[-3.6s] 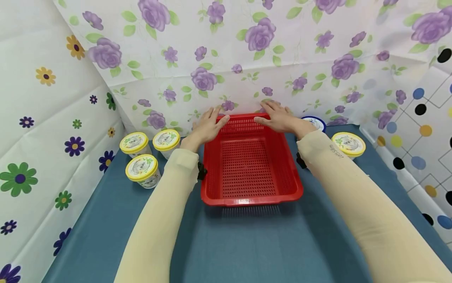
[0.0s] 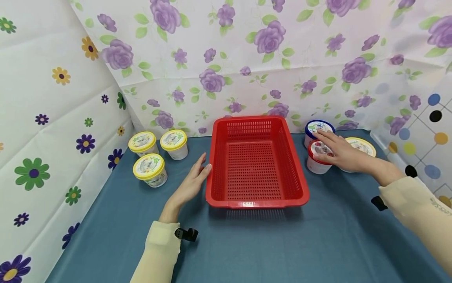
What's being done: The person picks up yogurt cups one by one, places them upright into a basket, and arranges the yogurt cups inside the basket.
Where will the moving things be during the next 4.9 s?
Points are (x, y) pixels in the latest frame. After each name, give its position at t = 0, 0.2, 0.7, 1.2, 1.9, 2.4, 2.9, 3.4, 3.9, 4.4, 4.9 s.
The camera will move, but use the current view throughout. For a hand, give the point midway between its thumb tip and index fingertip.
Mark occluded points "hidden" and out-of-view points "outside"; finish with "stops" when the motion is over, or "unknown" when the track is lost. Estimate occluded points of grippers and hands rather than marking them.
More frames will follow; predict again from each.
right hand: (309, 146) (310, 145) (312, 146) (312, 146) (317, 153) (318, 155) (318, 156) (315, 158) (313, 159) stops

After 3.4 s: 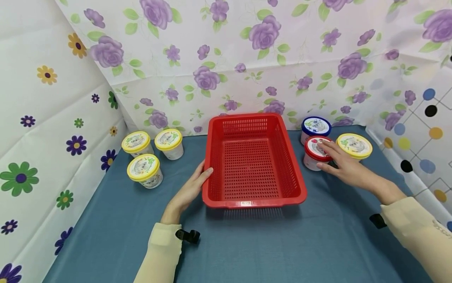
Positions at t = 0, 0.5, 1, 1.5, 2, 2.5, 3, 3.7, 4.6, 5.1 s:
yogurt cup with red lid: (318, 153) (318, 153) (314, 153) (312, 154) (312, 154) (312, 154) (312, 154) (312, 154) (315, 145) (307, 127)
right hand: (312, 155) (310, 156) (310, 156) (307, 155) (305, 152) (305, 151) (306, 151) (306, 151) (309, 143) (301, 125)

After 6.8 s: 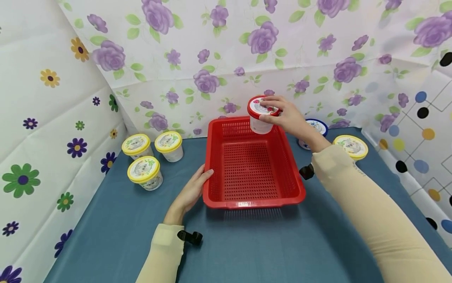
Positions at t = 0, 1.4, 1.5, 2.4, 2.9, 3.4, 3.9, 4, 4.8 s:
yogurt cup with red lid: (263, 115) (232, 129) (232, 130) (233, 136) (232, 137) (231, 138) stops
right hand: (257, 111) (225, 125) (224, 125) (225, 134) unknown

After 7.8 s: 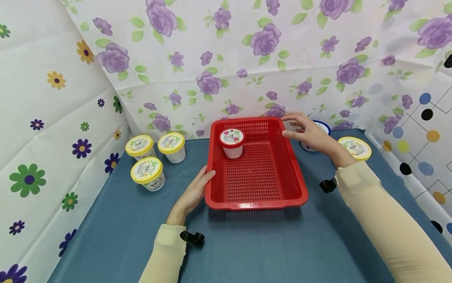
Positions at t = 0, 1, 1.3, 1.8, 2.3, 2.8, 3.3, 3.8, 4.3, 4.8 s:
right hand: (279, 127) (295, 131) (302, 133) (308, 135) (318, 135) (328, 135) (336, 137) (343, 137) (346, 140) (349, 146)

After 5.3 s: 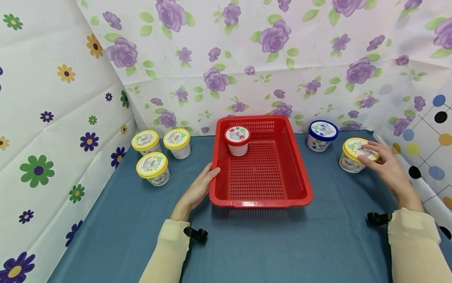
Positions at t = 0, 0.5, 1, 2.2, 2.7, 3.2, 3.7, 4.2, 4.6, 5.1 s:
yogurt cup with yellow lid: (359, 156) (358, 155) (358, 155) (359, 155) (363, 148) (366, 140) (366, 137) (364, 136) (359, 132) (354, 129)
right hand: (354, 150) (352, 151) (351, 151) (353, 151) (358, 144) (363, 137) (362, 134) (361, 132) (357, 129) (350, 126)

